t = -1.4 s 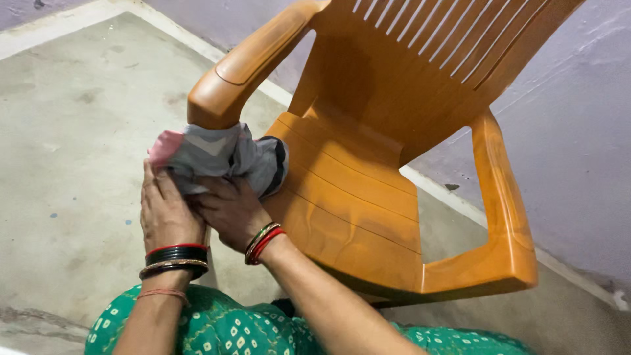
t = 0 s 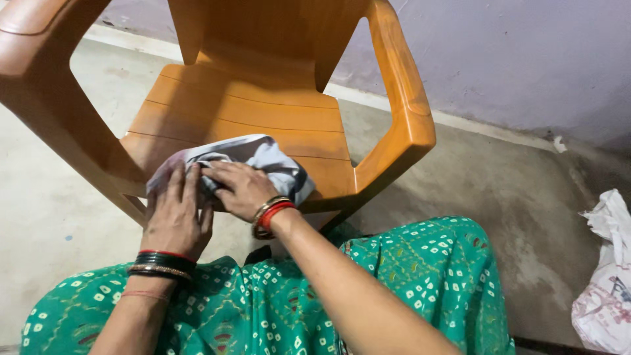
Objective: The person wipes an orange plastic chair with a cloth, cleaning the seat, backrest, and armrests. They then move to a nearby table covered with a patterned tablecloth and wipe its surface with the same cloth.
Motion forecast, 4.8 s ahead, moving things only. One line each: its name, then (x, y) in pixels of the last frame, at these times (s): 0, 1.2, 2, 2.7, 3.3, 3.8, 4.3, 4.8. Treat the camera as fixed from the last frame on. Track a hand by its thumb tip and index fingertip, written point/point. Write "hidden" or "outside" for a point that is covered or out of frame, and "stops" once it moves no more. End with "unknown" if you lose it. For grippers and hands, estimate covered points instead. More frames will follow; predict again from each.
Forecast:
grey cloth with pink patches: (237, 166) (288, 190) (282, 196) (282, 178) (270, 160) (209, 135) (298, 173) (301, 193)
left hand: (209, 204)/(193, 165) (265, 216)/(261, 183) (259, 212)/(250, 176) (259, 203)/(246, 170) (250, 204)/(232, 166) (258, 200)/(226, 165) (251, 199)/(235, 171) (242, 210)/(231, 180)
right hand: (219, 193)/(205, 170) (273, 202)/(272, 181) (270, 212)/(269, 192) (265, 182)/(268, 166) (257, 171)/(258, 157) (208, 153)/(199, 139) (276, 176)/(292, 157) (285, 220)/(280, 192)

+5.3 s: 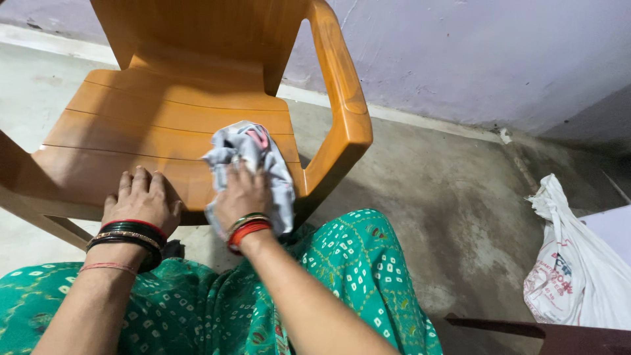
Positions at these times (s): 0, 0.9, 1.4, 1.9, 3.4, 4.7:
grey cloth with pink patches: (251, 173) (253, 162) (255, 163) (256, 162) (173, 149) (192, 181)
left hand: (177, 202)/(156, 173) (174, 196)/(150, 169) (183, 195)/(158, 172) (190, 190)/(168, 166) (194, 213)/(144, 162) (160, 192)/(148, 163)
right hand: (224, 190)/(231, 162) (233, 164)/(236, 145) (238, 168)/(238, 151) (238, 161)/(239, 144) (167, 172)/(152, 153) (194, 206)/(178, 181)

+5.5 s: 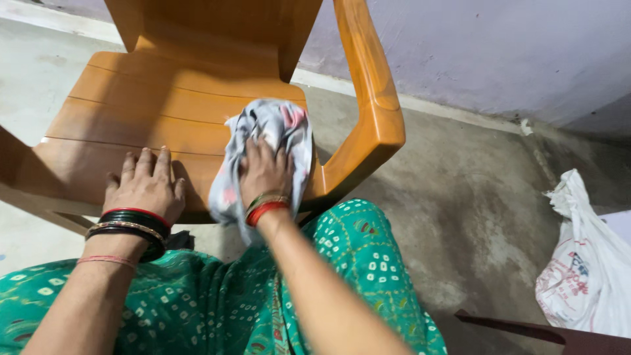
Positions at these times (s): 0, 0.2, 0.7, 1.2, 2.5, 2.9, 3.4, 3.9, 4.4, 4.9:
grey cloth with pink patches: (264, 158) (209, 163) (241, 170) (276, 170) (207, 156) (137, 91) (268, 126) (257, 170) (136, 176) outside
left hand: (181, 180)/(161, 146) (180, 178)/(164, 144) (184, 179)/(167, 152) (181, 180)/(166, 156) (172, 153)/(153, 124) (169, 152)/(136, 116) (226, 186)/(211, 154) (184, 208)/(182, 163) (60, 211)/(56, 179) outside
right hand: (244, 162)/(248, 139) (194, 187)/(186, 163) (209, 193)/(216, 164) (253, 172)/(265, 150) (188, 172)/(187, 148) (118, 117)/(111, 91) (249, 118)/(267, 100) (227, 175)/(239, 148) (128, 227)/(95, 197) outside

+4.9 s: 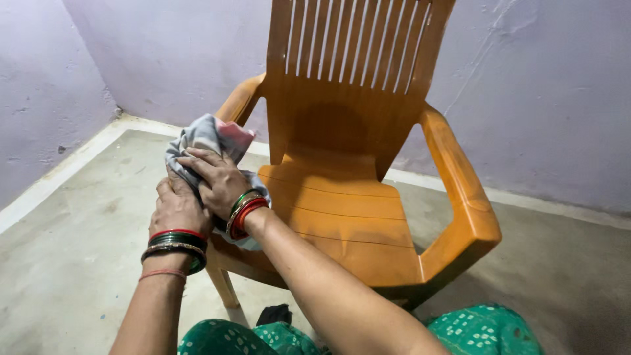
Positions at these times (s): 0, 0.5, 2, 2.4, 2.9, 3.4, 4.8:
grey cloth with pink patches: (215, 160) (210, 135) (188, 136) (196, 132) (193, 140) (210, 126) (192, 144)
left hand: (207, 203)/(167, 164) (201, 179)/(173, 157) (180, 169)/(158, 156) (177, 176)/(157, 162) (190, 192)/(153, 168) (202, 175)/(169, 141) (197, 191)/(134, 151)
right hand: (199, 178)/(178, 157) (194, 149)/(181, 142) (182, 152)/(165, 139) (185, 133)/(172, 127) (180, 144)/(166, 142) (186, 125)/(180, 128) (190, 179)/(165, 158)

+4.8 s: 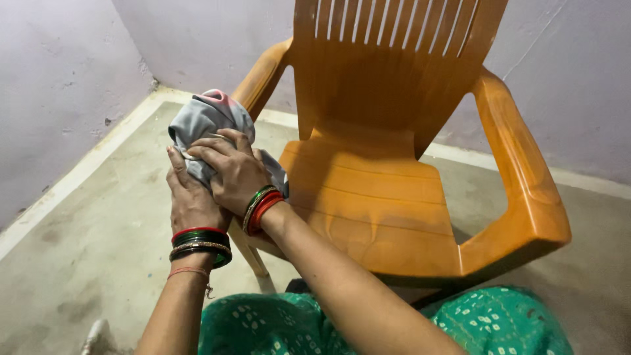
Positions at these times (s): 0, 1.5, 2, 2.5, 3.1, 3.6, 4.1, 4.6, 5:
grey cloth with pink patches: (219, 140) (330, 228) (359, 236) (373, 235) (378, 243) (374, 266) (362, 214) (363, 251) (297, 269)
left hand: (225, 189)/(163, 148) (279, 266)/(277, 231) (286, 270)/(280, 237) (292, 268)/(287, 238) (305, 268)/(299, 236) (327, 263)/(314, 236) (333, 268)/(326, 243) (309, 290)/(308, 236) (236, 296)/(232, 262)
right hand: (218, 177)/(192, 156) (309, 247)/(307, 225) (340, 248)/(340, 225) (357, 245)/(358, 225) (360, 250)/(362, 230) (355, 271)/(359, 248) (346, 223)/(348, 203) (334, 268)/(342, 241) (283, 286)/(265, 263)

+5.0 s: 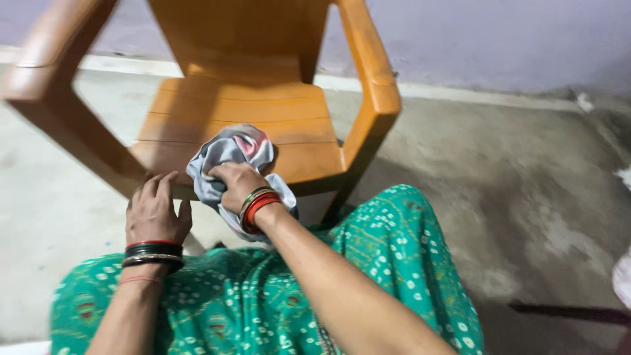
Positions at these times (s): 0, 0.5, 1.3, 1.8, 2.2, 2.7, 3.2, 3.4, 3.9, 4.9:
grey cloth with pink patches: (237, 173) (12, 149) outside outside outside (46, 75) (91, 63) (142, 52) outside outside
left hand: (185, 202)/(174, 173) (79, 227)/(13, 213) (20, 226)/outside (47, 191)/(0, 179) (27, 173)/outside (56, 122)/outside (113, 132)/(20, 76) (120, 114)/(63, 40) outside (126, 12)/outside
right hand: (227, 187)/(207, 172) (29, 205)/outside outside outside outside (4, 49)/outside (58, 74)/(45, 64) (91, 62)/(78, 50) outside (262, 16)/outside

